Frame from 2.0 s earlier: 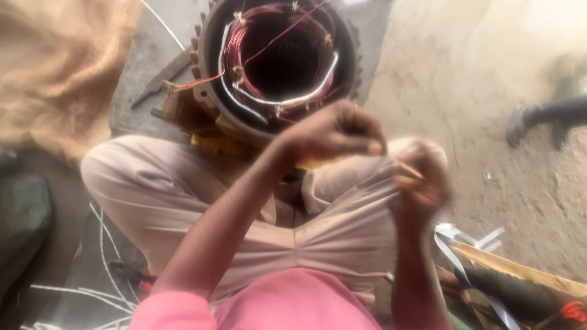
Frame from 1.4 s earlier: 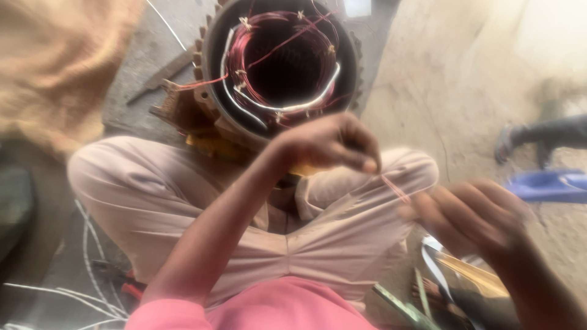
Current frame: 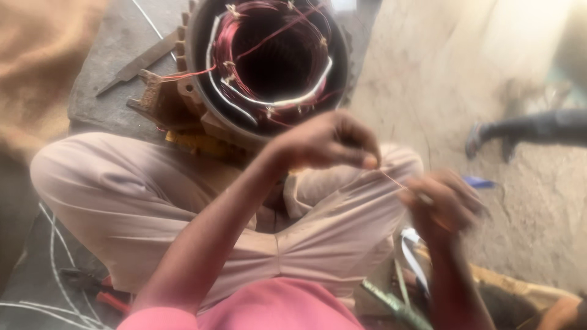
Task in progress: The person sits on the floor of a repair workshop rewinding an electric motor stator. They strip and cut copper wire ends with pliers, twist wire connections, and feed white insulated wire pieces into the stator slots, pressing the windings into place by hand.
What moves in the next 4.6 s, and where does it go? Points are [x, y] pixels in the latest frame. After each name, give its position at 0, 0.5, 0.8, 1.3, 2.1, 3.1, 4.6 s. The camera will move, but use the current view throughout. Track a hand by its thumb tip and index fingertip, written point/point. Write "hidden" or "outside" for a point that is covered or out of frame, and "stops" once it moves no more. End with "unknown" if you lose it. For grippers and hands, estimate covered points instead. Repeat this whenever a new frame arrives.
blue-handled scissors: [445, 190] [509, 206] [353, 207] [346, 209] [424, 179] [407, 189] [370, 162]
short thin copper wire piece: [382, 171] [383, 167] [377, 163] [372, 166] [383, 159] [380, 141] [381, 151]
left hand: [372, 166]/[371, 167] [373, 162]/[374, 163] [377, 157]/[377, 163] [368, 162]/[364, 167] [371, 157]/[371, 159] [372, 139]/[374, 142] [376, 152]/[373, 154]
right hand: [396, 181]/[408, 175] [419, 206]/[432, 193] [371, 193]/[377, 172] [376, 187]/[377, 175] [410, 170]/[407, 166] [357, 177]/[386, 145] [387, 153]/[378, 149]

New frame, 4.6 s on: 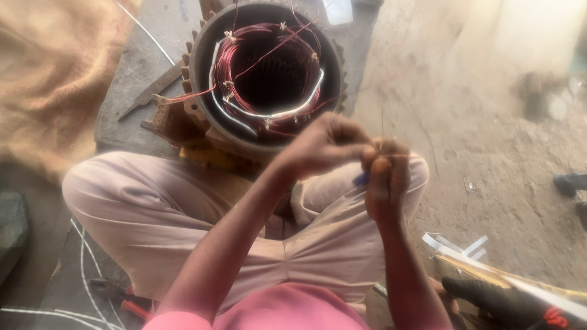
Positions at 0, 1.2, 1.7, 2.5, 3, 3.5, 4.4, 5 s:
blue-handled scissors: [370, 165] [403, 180] [453, 148] [373, 214] [369, 187] [455, 148] [400, 208] [432, 208]
short thin copper wire piece: [379, 154] [379, 165] [375, 175] [379, 177] [373, 170] [373, 173] [372, 173] [380, 168]
left hand: [372, 155]/[370, 157] [367, 163]/[368, 163] [366, 170]/[368, 173] [371, 169]/[373, 169] [366, 169]/[369, 169] [365, 168]/[367, 167] [363, 166]/[363, 168] [368, 163]/[370, 161]
right hand: [385, 156]/[377, 152] [387, 171]/[393, 168] [375, 188]/[416, 172] [393, 185]/[381, 192] [374, 177]/[379, 185] [397, 165]/[426, 177] [419, 193]/[402, 198] [383, 195]/[410, 174]

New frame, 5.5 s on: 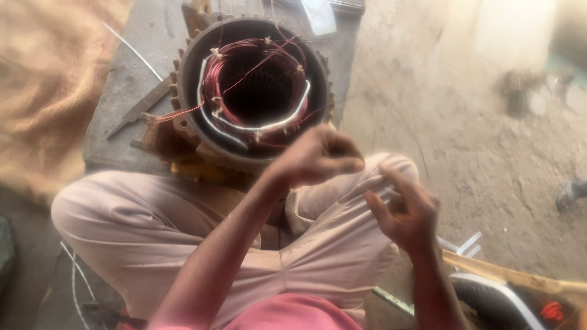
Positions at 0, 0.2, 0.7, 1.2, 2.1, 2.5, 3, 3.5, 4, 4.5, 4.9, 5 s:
blue-handled scissors: [399, 202] [392, 201] [396, 173] [450, 137] [368, 244] [373, 215] [380, 211] [388, 225] [357, 202] [395, 214] [374, 194] [375, 194]
short thin copper wire piece: [369, 168] [370, 170] [370, 171] [364, 171] [365, 167] [358, 171] [352, 167] [355, 174] [356, 177] [353, 172] [356, 168] [357, 168]
left hand: [360, 167]/[362, 163] [360, 167]/[360, 165] [357, 166]/[357, 167] [355, 167]/[356, 168] [352, 163]/[356, 164] [350, 166]/[351, 169] [346, 168]/[346, 170] [351, 171]/[350, 172] [348, 172]/[349, 174] [348, 171]/[344, 175] [349, 167]/[349, 169] [349, 166]/[350, 168]
right hand: [378, 190]/[391, 168] [397, 181]/[397, 175] [372, 170]/[384, 179] [372, 162]/[412, 167] [389, 217]/[401, 178] [392, 193]/[391, 164] [379, 200]/[366, 162] [396, 201]/[393, 167] [361, 183]/[365, 162] [419, 179]/[417, 170] [372, 175]/[371, 163] [368, 174]/[364, 161]

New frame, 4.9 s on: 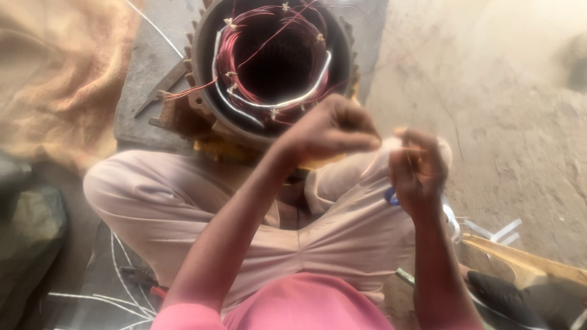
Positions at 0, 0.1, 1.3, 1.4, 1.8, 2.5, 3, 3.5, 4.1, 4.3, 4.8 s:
blue-handled scissors: [402, 176] [403, 176] [539, 117] [456, 108] [408, 164] [415, 201] [376, 177] [421, 192] [468, 129] [476, 120] [398, 175]
short thin copper wire piece: [382, 148] [383, 147] [385, 150] [382, 150] [377, 143] [376, 153] [376, 158] [377, 157] [375, 157] [378, 156] [383, 141]
left hand: [374, 146]/[374, 148] [375, 146]/[375, 147] [376, 148]/[376, 151] [373, 149]/[372, 151] [368, 139]/[367, 140] [367, 149]/[365, 152] [368, 151]/[366, 153] [369, 157]/[365, 158] [369, 154]/[365, 157] [370, 152]/[365, 155] [375, 137]/[375, 140]
right hand: [400, 155]/[400, 142] [396, 154]/[392, 140] [433, 168]/[473, 137] [388, 153]/[407, 129] [397, 170]/[396, 134] [437, 162]/[430, 162] [378, 160]/[381, 142] [447, 163]/[445, 160] [405, 171]/[423, 147] [398, 157]/[418, 158] [375, 177]/[382, 138]

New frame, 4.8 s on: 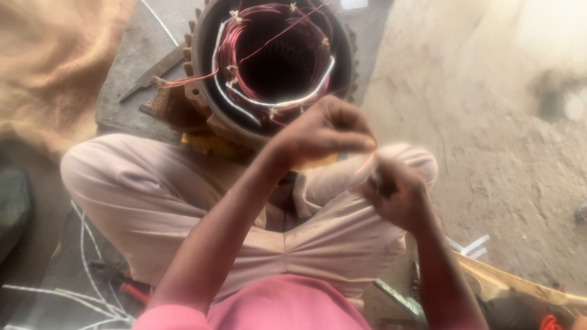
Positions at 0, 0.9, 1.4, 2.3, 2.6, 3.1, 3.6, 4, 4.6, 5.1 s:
blue-handled scissors: [387, 185] [438, 189] [472, 142] [381, 206] [416, 222] [400, 235] [363, 193] [384, 182] [499, 151] [457, 195]
short thin copper wire piece: [376, 151] [377, 154] [375, 159] [381, 158] [377, 162] [371, 170] [369, 170] [369, 165] stops
left hand: [370, 147]/[369, 149] [371, 154]/[369, 157] [368, 157]/[365, 160] [373, 155]/[373, 156] [367, 159]/[368, 161] [365, 165]/[363, 168] [363, 168]/[364, 167] [363, 163]/[362, 163] stops
right hand: [364, 186]/[374, 148] [461, 174]/[436, 179] [406, 184]/[418, 158] [386, 185]/[389, 159] [445, 193]/[445, 182] [433, 197]/[428, 182] [378, 178]/[374, 166] [383, 173]/[383, 178] [411, 179]/[432, 170] [419, 192]/[416, 182]

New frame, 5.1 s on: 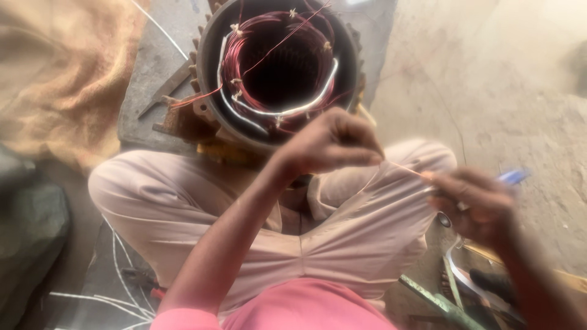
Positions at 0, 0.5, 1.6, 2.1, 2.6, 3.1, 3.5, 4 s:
blue-handled scissors: [477, 190] [407, 233] [439, 212] [382, 188] [398, 166] [405, 160] [398, 171] [463, 202]
short thin copper wire piece: [386, 162] [381, 170] [324, 112] [366, 131] [377, 127] [388, 124] [382, 133] [411, 122]
left hand: [376, 160]/[375, 163] [377, 165]/[374, 169] [341, 105]/[345, 108] [357, 126]/[361, 124] [358, 130]/[365, 129] [376, 128]/[373, 126] [374, 136]/[369, 136] [388, 121]/[384, 123]
right hand: [436, 188]/[432, 178] [432, 204]/[432, 186] [463, 190]/[447, 193] [359, 161]/[370, 142] [413, 119]/[390, 127] [419, 114]/[399, 126] [415, 117]/[398, 134] [511, 159]/[484, 163]

